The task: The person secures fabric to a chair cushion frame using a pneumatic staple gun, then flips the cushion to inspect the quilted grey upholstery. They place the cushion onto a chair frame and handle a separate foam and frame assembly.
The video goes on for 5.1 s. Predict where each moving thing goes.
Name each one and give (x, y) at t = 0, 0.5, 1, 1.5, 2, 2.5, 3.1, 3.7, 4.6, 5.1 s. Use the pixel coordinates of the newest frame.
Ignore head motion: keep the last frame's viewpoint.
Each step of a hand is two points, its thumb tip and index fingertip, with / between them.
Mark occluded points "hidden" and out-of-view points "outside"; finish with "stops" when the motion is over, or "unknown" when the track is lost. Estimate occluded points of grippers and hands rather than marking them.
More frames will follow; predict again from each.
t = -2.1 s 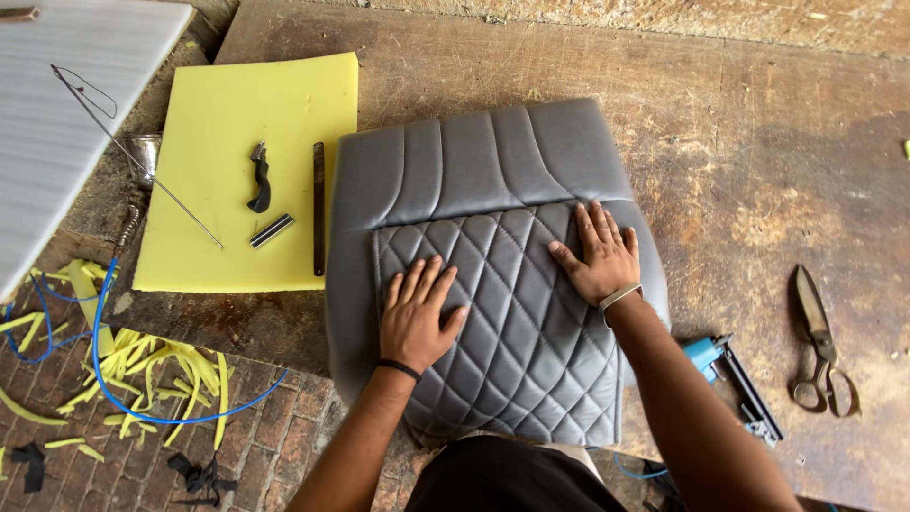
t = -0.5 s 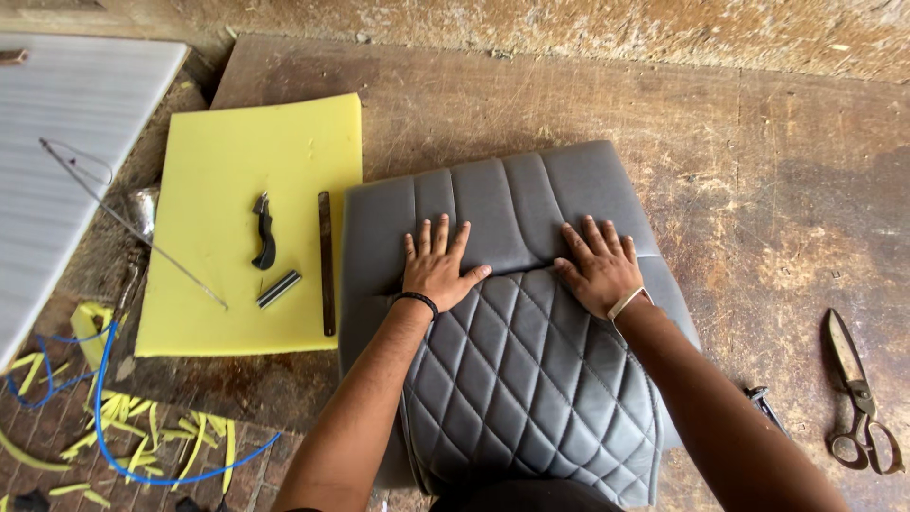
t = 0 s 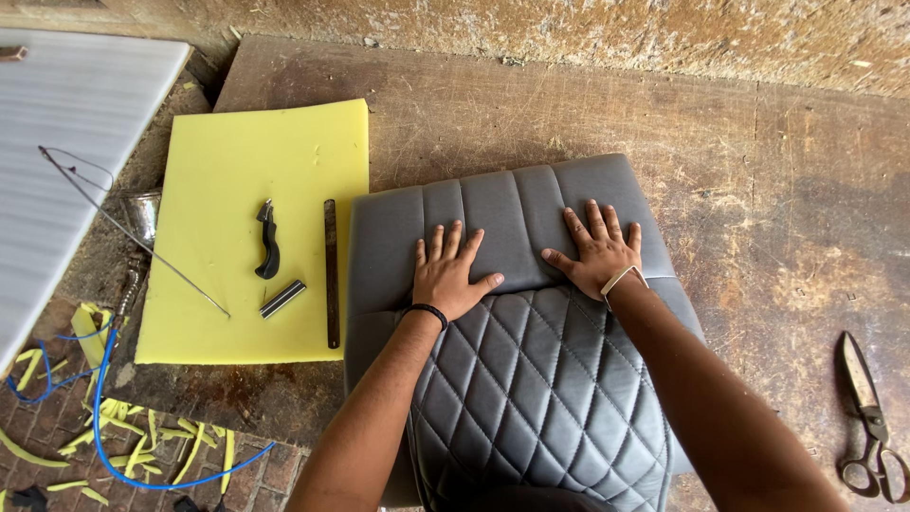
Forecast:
grey quilted backrest cushion: (519, 324) (528, 332) (524, 337) (528, 339) stops
left hand: (499, 279)/(477, 229) (407, 300)/(365, 267) (359, 330)/(350, 337) (388, 317)/(356, 289) (503, 318)/(479, 274) (499, 323)/(474, 278) (497, 319)/(467, 277) (496, 319)/(464, 277) (495, 327)/(479, 296) (368, 369)/(352, 356)
right hand: (544, 255)/(568, 210) (643, 269)/(659, 286) (650, 275)/(660, 294) (642, 253)/(666, 236) (509, 307)/(534, 246) (509, 310)/(538, 248) (510, 309)/(537, 252) (509, 309)/(535, 255) (516, 308)/(526, 276) (524, 306)/(528, 285)

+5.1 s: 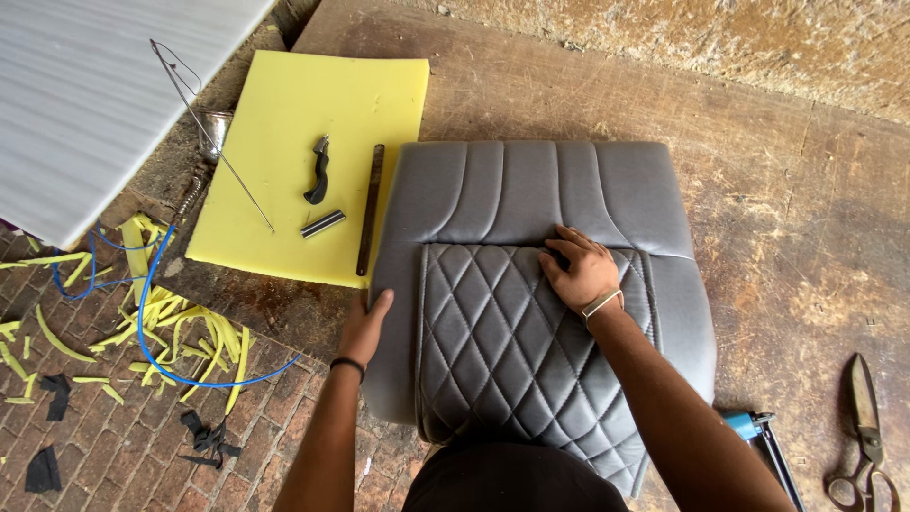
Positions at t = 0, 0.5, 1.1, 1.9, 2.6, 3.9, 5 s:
grey quilted backrest cushion: (540, 290) (531, 292) (486, 218) (684, 195) (725, 198) (608, 333) outside
left hand: (390, 286)/(376, 281) (359, 349)/(376, 349) outside unknown
right hand: (543, 253)/(549, 239) (646, 268)/(705, 269) (677, 251)/(657, 254) outside outside (656, 191)/(732, 111) outside

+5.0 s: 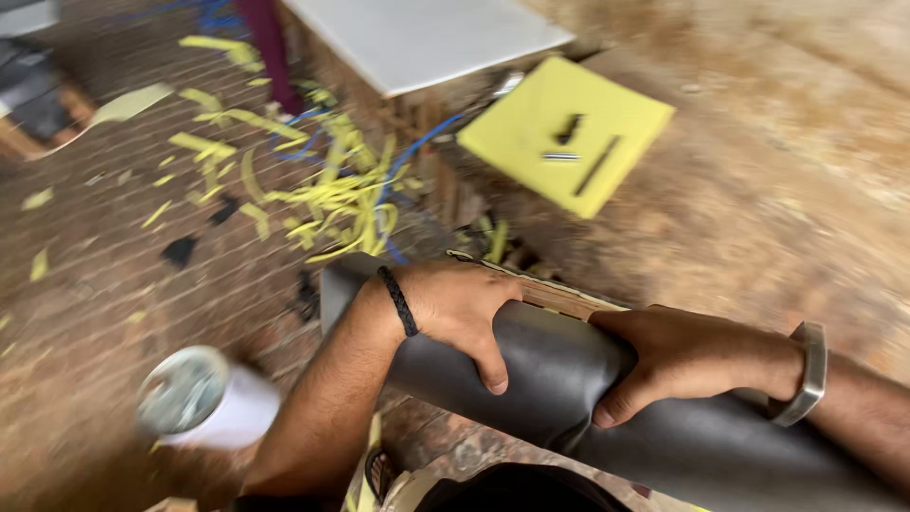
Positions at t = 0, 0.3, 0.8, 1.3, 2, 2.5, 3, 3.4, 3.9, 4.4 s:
grey quilted backrest cushion: (583, 391) (377, 358) (211, 266) (155, 156) (18, 40) outside outside outside outside outside
left hand: (487, 386)/(495, 311) (290, 386)/(310, 324) (149, 254)/(118, 225) (118, 156)/(71, 161) (14, 43)/outside outside outside outside outside outside
right hand: (604, 422)/(588, 352) (374, 372)/(374, 324) (205, 249)/(218, 250) (147, 147)/(164, 150) (10, 18)/(32, 34) outside outside outside outside outside

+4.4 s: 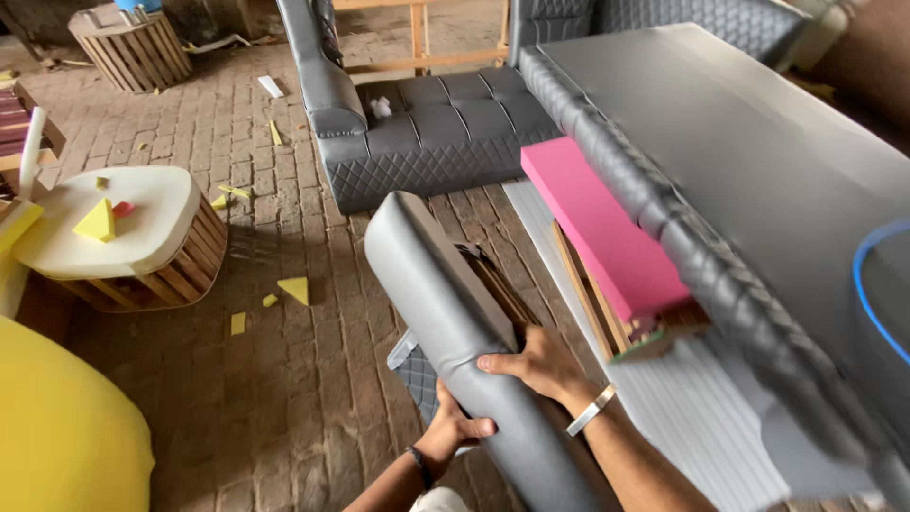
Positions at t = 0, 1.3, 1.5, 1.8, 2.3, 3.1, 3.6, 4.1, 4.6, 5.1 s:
grey quilted backrest cushion: (476, 363) (438, 18) (456, 20) (480, 24) outside outside stops
left hand: (494, 421)/(453, 367) (469, 46)/(453, 56) (488, 49)/(478, 53) (469, 55)/(452, 60) (456, 1)/(437, 6) (434, 3)/(416, 10) outside outside outside outside
right hand: (486, 366)/(500, 337) (453, 6)/(453, 7) (465, 3)/(459, 3) (484, 5)/(478, 7) outside outside outside outside/(510, 5) stops

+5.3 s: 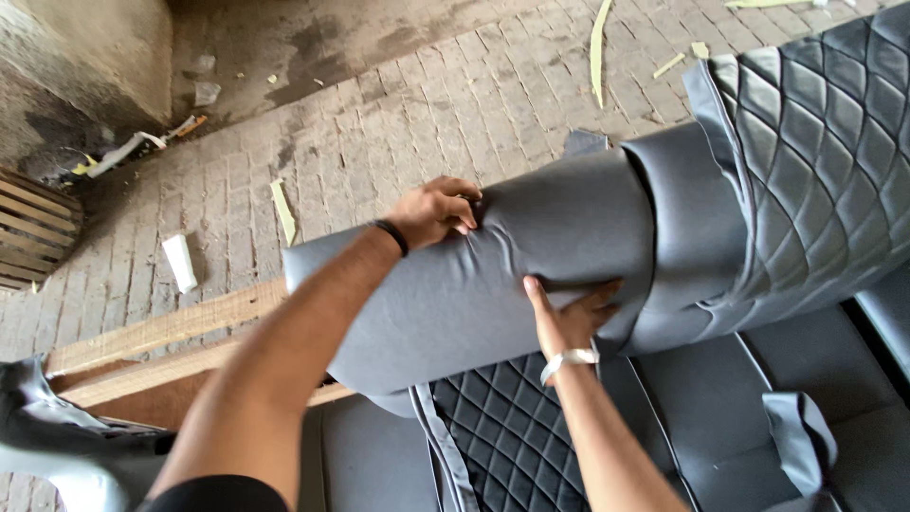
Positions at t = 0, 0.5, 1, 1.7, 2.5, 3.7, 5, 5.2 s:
grey quilted backrest cushion: (476, 292) (482, 282) (470, 287) (470, 288) (454, 282) (473, 281) stops
left hand: (469, 224)/(476, 220) (463, 204)/(468, 197) (479, 234)/(446, 197) (472, 232)/(440, 196) (474, 233)/(448, 196) (444, 255)/(425, 212) (478, 251)/(450, 199) (475, 243)/(448, 191)
right hand: (526, 285)/(616, 274) (462, 225)/(477, 230) (514, 226)/(516, 218) (586, 254)/(648, 220) (566, 387)/(585, 376) (501, 261)/(497, 211) (522, 322)/(518, 296) (559, 481)/(558, 460)

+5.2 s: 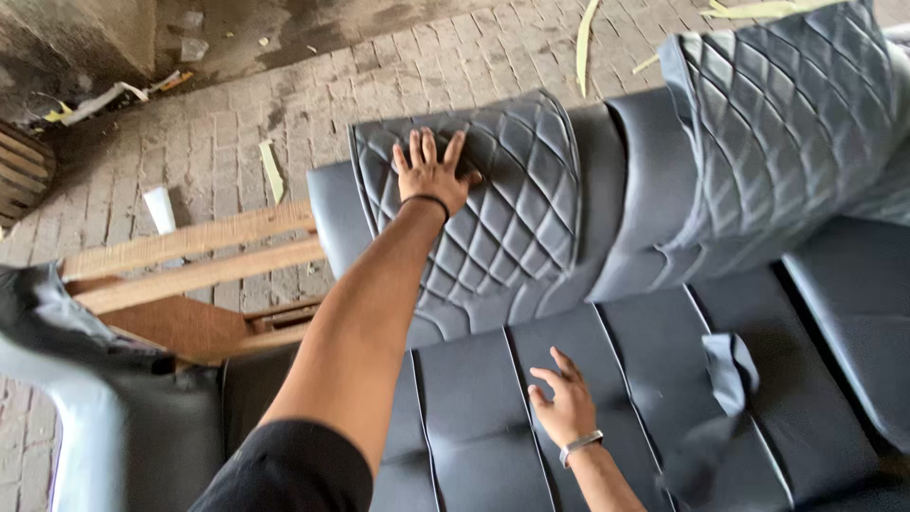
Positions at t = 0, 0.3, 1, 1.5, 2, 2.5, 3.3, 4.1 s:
grey quilted backrest cushion: (469, 228) (473, 228) (473, 228) (473, 228) (473, 228) (473, 228) (473, 228) (493, 218)
left hand: (478, 170)/(458, 124) (454, 349)/(438, 308) outside outside outside outside (437, 236)/(428, 178) (451, 148)/(417, 138)
right hand: (535, 380)/(535, 363) (584, 414)/(591, 393) outside outside outside outside (463, 241)/(476, 185) (461, 132)/(478, 129)

